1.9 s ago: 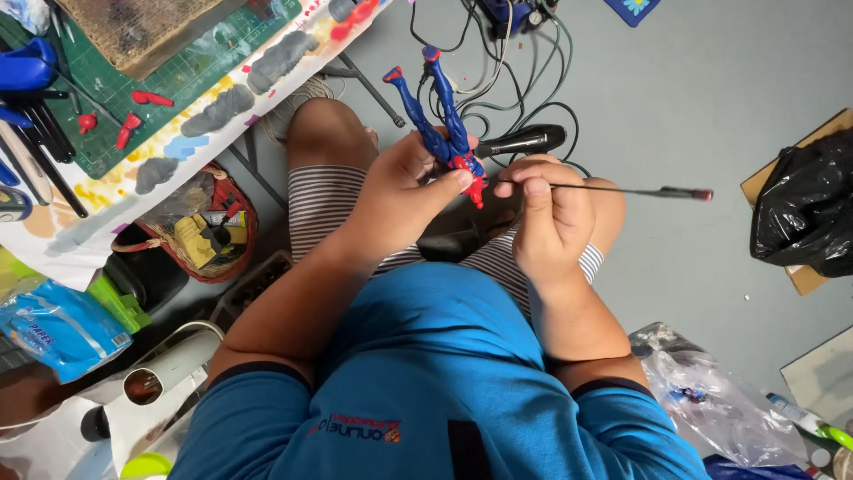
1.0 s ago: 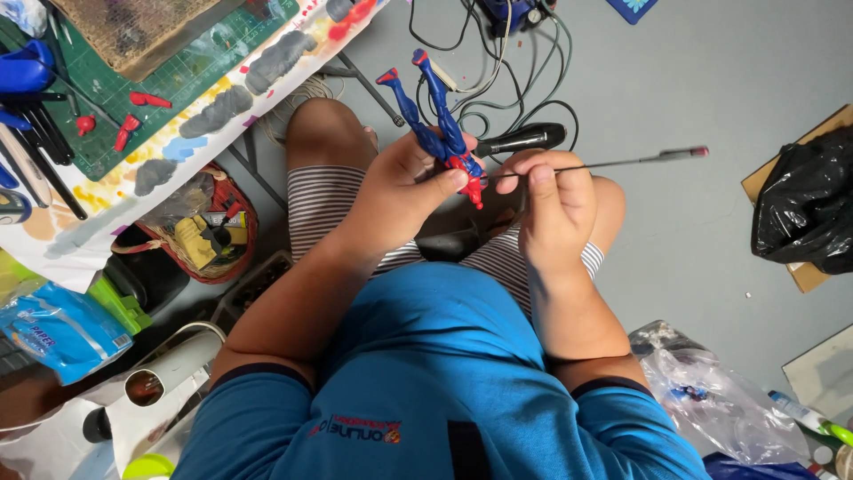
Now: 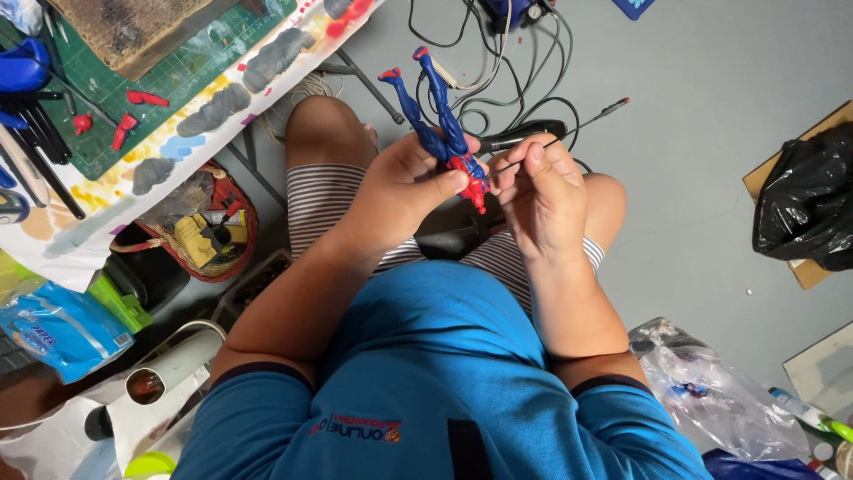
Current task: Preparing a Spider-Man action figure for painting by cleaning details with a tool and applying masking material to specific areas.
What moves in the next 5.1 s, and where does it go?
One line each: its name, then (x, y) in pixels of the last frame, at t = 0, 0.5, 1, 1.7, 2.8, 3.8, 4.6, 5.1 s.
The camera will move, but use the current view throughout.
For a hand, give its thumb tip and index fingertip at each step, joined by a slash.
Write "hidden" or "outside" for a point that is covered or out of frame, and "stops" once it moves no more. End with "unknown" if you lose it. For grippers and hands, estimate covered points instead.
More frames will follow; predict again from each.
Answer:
thin black stick tool with red-tipped clip: (558, 139) (543, 136) (557, 137) (568, 139) (599, 158) (565, 138) (610, 198) (610, 192)
left hand: (467, 181)/(469, 146) (480, 167)/(459, 159) (479, 154)/(454, 160) (471, 157)/(469, 145) (471, 169)/(463, 142) (475, 188)/(477, 154) (471, 182)/(473, 149) (473, 177)/(471, 144)
right hand: (538, 146)/(517, 156) (529, 142)/(507, 151) (539, 142)/(517, 148) (544, 143)/(522, 148) (547, 161)/(523, 164) (544, 147)/(522, 157) (541, 182)/(521, 183) (542, 178)/(520, 181)

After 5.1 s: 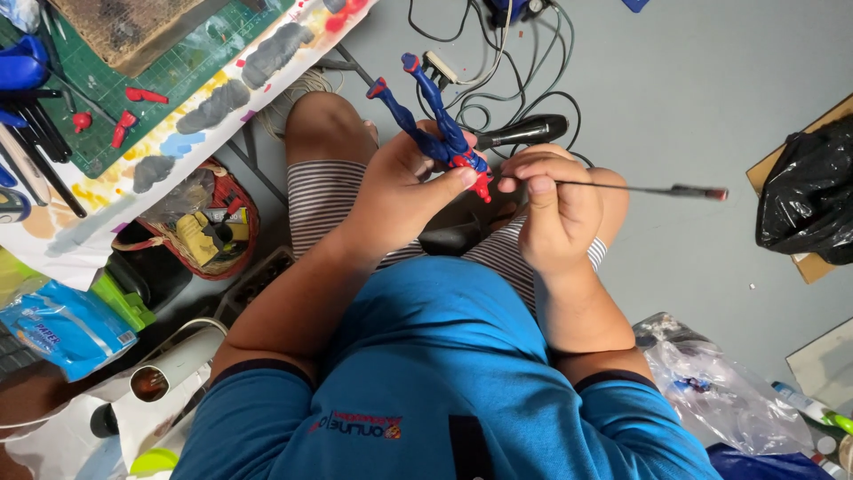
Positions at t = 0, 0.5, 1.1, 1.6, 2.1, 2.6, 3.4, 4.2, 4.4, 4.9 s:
red and blue Spider-Man action figure: (446, 147) (451, 148) (457, 137) (473, 170) (458, 176) (466, 180) (474, 178) (475, 169) stops
thin black stick tool with red-tipped clip: (610, 187) (619, 134) (544, 191) (579, 180) (633, 200) (600, 202) (599, 186) (588, 167) (590, 172) (591, 185)
left hand: (473, 172)/(471, 139) (479, 179)/(480, 150) (483, 142)/(475, 124) (385, 162)/(462, 158) (458, 160)/(483, 156) (455, 153)/(496, 169) (475, 157)/(501, 163) (474, 151)/(493, 155) stops
right hand: (542, 173)/(519, 177) (556, 150)/(534, 159) (497, 143)/(519, 124) (502, 152)/(521, 126) (620, 152)/(584, 124) (559, 181)/(545, 176) (554, 166)/(542, 164) (543, 151)/(539, 149) (543, 155)/(539, 153) (539, 163)/(536, 162)

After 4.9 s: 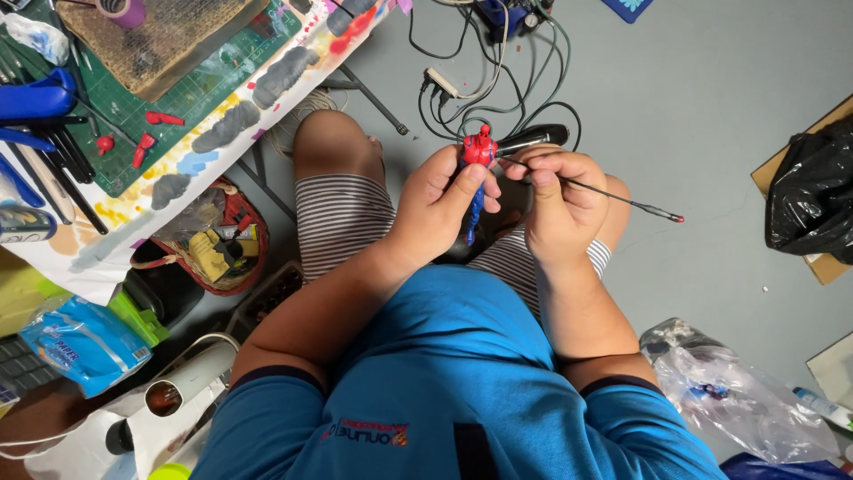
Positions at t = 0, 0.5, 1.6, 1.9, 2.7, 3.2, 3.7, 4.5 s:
thin black stick tool with red-tipped clip: (588, 188) (591, 182) (583, 205) (581, 206) (586, 188) (568, 220) (582, 195) (578, 159)
right hand: (537, 169)/(534, 168) (541, 168)/(537, 166) (529, 177)/(526, 176) (527, 176)/(523, 176) (536, 169)/(531, 169) (516, 181)/(516, 180) (528, 173)/(524, 170) (544, 151)/(534, 151)

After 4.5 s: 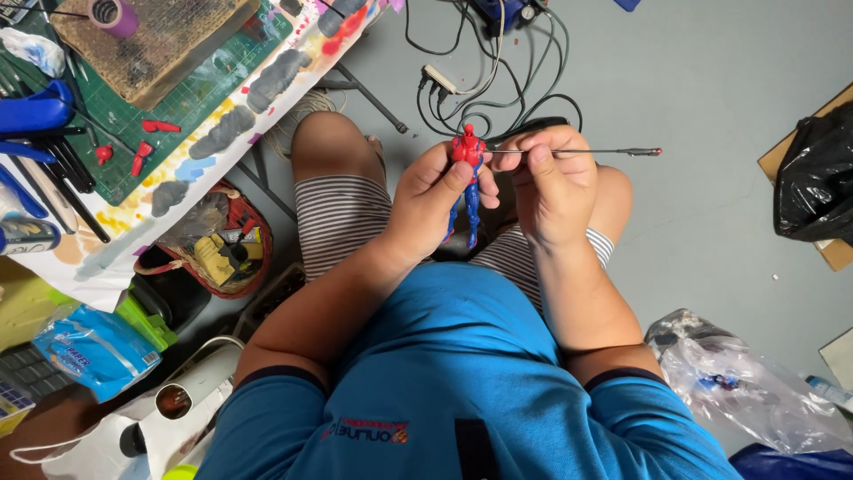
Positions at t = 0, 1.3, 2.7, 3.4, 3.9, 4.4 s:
red and blue Spider-Man action figure: (467, 179) (466, 170) (467, 165) (464, 164) stops
thin black stick tool with red-tipped clip: (573, 152) (573, 197) (561, 209) (556, 216) (547, 220) (542, 223)
left hand: (468, 162)/(489, 156) (470, 164)/(475, 155) (468, 159)/(471, 147) (468, 157)/(468, 148) stops
right hand: (538, 145)/(529, 146) (519, 168)/(516, 167) (512, 174)/(509, 171) (506, 176)/(504, 172) (500, 178)/(501, 173) (496, 177)/(495, 171)

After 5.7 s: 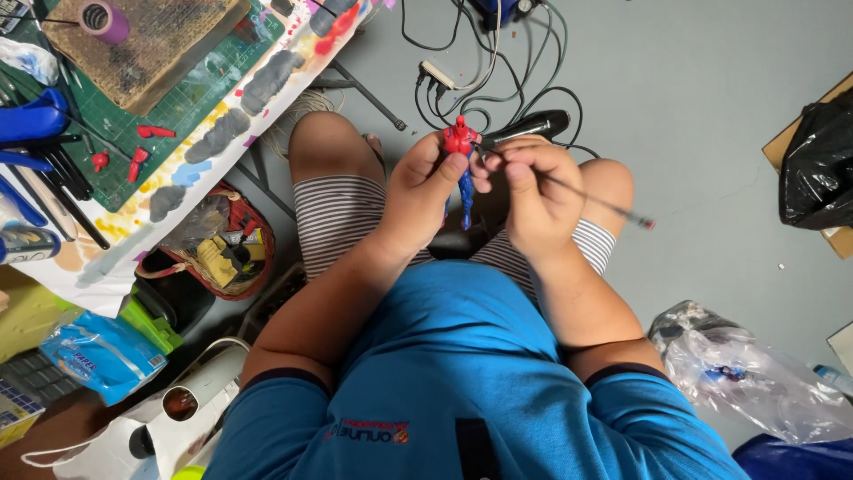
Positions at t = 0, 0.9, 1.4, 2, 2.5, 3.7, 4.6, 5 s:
red and blue Spider-Man action figure: (461, 164) (461, 177) (462, 163) (460, 162) (452, 156) (451, 149) (458, 171) (459, 176)
thin black stick tool with red-tipped clip: (564, 184) (560, 139) (564, 195) (552, 212) (568, 182) (528, 218) (568, 193) (569, 169)
left hand: (455, 151)/(469, 139) (460, 158)/(481, 156) (467, 157)/(471, 155) (464, 157)/(462, 146) (452, 145)/(461, 134) (466, 152)/(450, 135) (458, 174)/(456, 142) (463, 187)/(465, 152)
right hand: (511, 162)/(506, 160) (535, 133)/(523, 135) (511, 165)/(508, 162) (501, 175)/(500, 172) (523, 158)/(517, 156) (480, 178)/(480, 174) (517, 176)/(509, 174) (526, 169)/(520, 167)

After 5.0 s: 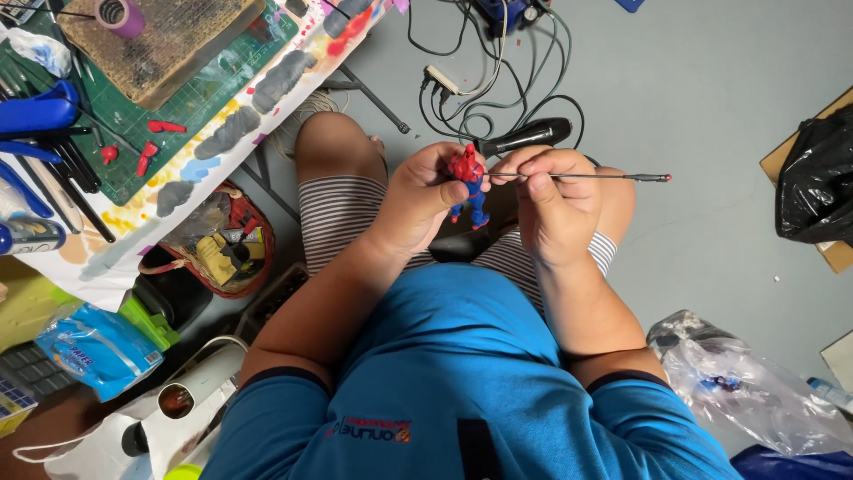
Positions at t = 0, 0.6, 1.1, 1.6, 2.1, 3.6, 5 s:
red and blue Spider-Man action figure: (468, 180) (467, 188) (458, 205) (462, 204) (474, 193) (478, 181) (474, 176)
thin black stick tool with red-tipped clip: (577, 176) (584, 206) (589, 255) (591, 237) (592, 195) (572, 155) (580, 160)
left hand: (472, 191)/(475, 156) (464, 205)/(474, 171) (448, 223)/(474, 195) (456, 226)/(479, 196) (469, 208)/(488, 174) (489, 179)/(481, 161) (490, 174)/(476, 157)
right hand: (535, 175)/(529, 173) (526, 200)/(520, 192) (516, 237)/(511, 230) (522, 226)/(512, 222) (533, 196)/(528, 196) (551, 158)/(540, 155) (549, 156)/(540, 152)

